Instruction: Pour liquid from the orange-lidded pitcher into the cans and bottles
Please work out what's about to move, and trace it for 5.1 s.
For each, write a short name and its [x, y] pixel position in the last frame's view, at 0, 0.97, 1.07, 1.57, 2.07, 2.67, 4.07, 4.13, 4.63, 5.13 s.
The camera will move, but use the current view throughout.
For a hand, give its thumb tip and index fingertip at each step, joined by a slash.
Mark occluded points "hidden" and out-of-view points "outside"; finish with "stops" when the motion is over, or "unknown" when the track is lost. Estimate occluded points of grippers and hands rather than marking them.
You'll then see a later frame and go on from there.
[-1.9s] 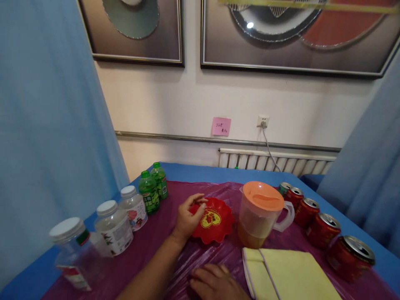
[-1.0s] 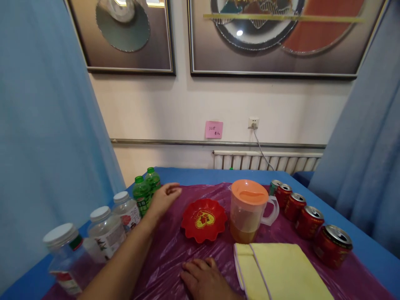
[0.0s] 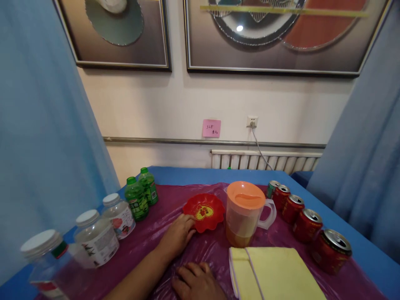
clear bottle with red and green label: [56, 271] [60, 273] [54, 282] [176, 211] [186, 209] [188, 213] [181, 204] [175, 202] [159, 187] [181, 185]
white bottle cap: [41, 242] [47, 243] [29, 255] [205, 218] [209, 220] [207, 228] [199, 263] stops
left hand: [194, 230]/[199, 226] [86, 266]/[56, 283] [82, 269]/[49, 293] [172, 219]/[176, 202] [181, 215]/[189, 204] [182, 216]/[190, 206] [183, 211]/[178, 194] [182, 209]/[174, 193] [167, 192]/[158, 181] [186, 191]/[176, 180]

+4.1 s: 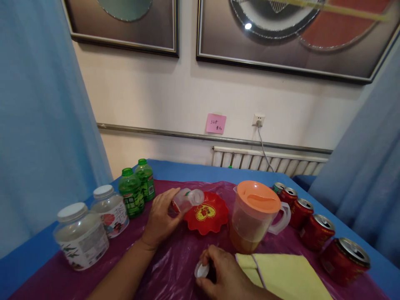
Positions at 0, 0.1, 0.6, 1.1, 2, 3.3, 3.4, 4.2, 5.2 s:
clear bottle with red and green label: [182, 201] [176, 198] [160, 180] [185, 180] [205, 199] [204, 201] stops
white bottle cap: [201, 269] [203, 269] [201, 268] [201, 268] [205, 260] stops
orange-lidded pitcher: [253, 217] [253, 217] [253, 217] [253, 217] [246, 211] [247, 177] stops
left hand: [184, 208]/[179, 190] [183, 206]/[176, 188] [169, 186]/[159, 174] [191, 186]/[179, 174] [204, 205]/[198, 194] [205, 210]/[201, 200] [205, 210]/[201, 201] [205, 213]/[202, 200] [205, 214]/[202, 200]
right hand: [205, 284]/[204, 269] [205, 285]/[205, 271] [205, 284]/[203, 271] [199, 286]/[199, 263] [269, 185]/[275, 200] [240, 144]/[259, 152] [240, 145]/[260, 151] [237, 145]/[260, 148] [235, 145]/[260, 147]

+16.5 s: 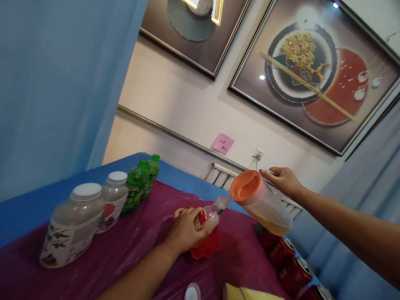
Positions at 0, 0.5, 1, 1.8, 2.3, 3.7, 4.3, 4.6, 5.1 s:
white bottle cap: [193, 292] [193, 292] [193, 292] [193, 292] [193, 292] [242, 226] [230, 206] [232, 208] [234, 209]
orange-lidded pitcher: [261, 202] [259, 202] [259, 203] [256, 223] [270, 221] stops
left hand: [207, 230]/[204, 221] [209, 229]/[205, 220] [209, 230]/[205, 220] [210, 228]/[206, 211] [207, 223]/[201, 207] [214, 235]/[213, 213] stops
right hand: [259, 171]/[277, 180] [258, 171]/[276, 180] [258, 172]/[276, 181] [273, 203]/[276, 220] [286, 224]/[279, 230] [243, 231]/[250, 223] [233, 213]/[237, 207] [236, 214]/[237, 203] [237, 214]/[238, 201]

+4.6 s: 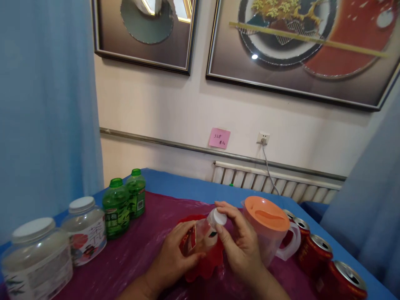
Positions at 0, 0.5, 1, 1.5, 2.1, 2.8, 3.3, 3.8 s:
right hand: [220, 226]/[219, 211] [221, 225]/[219, 209] [222, 227]/[218, 210] [219, 226]/[218, 212] [224, 225]/[222, 204] [217, 228]/[227, 207] [219, 227]/[225, 210] [222, 229]/[224, 214]

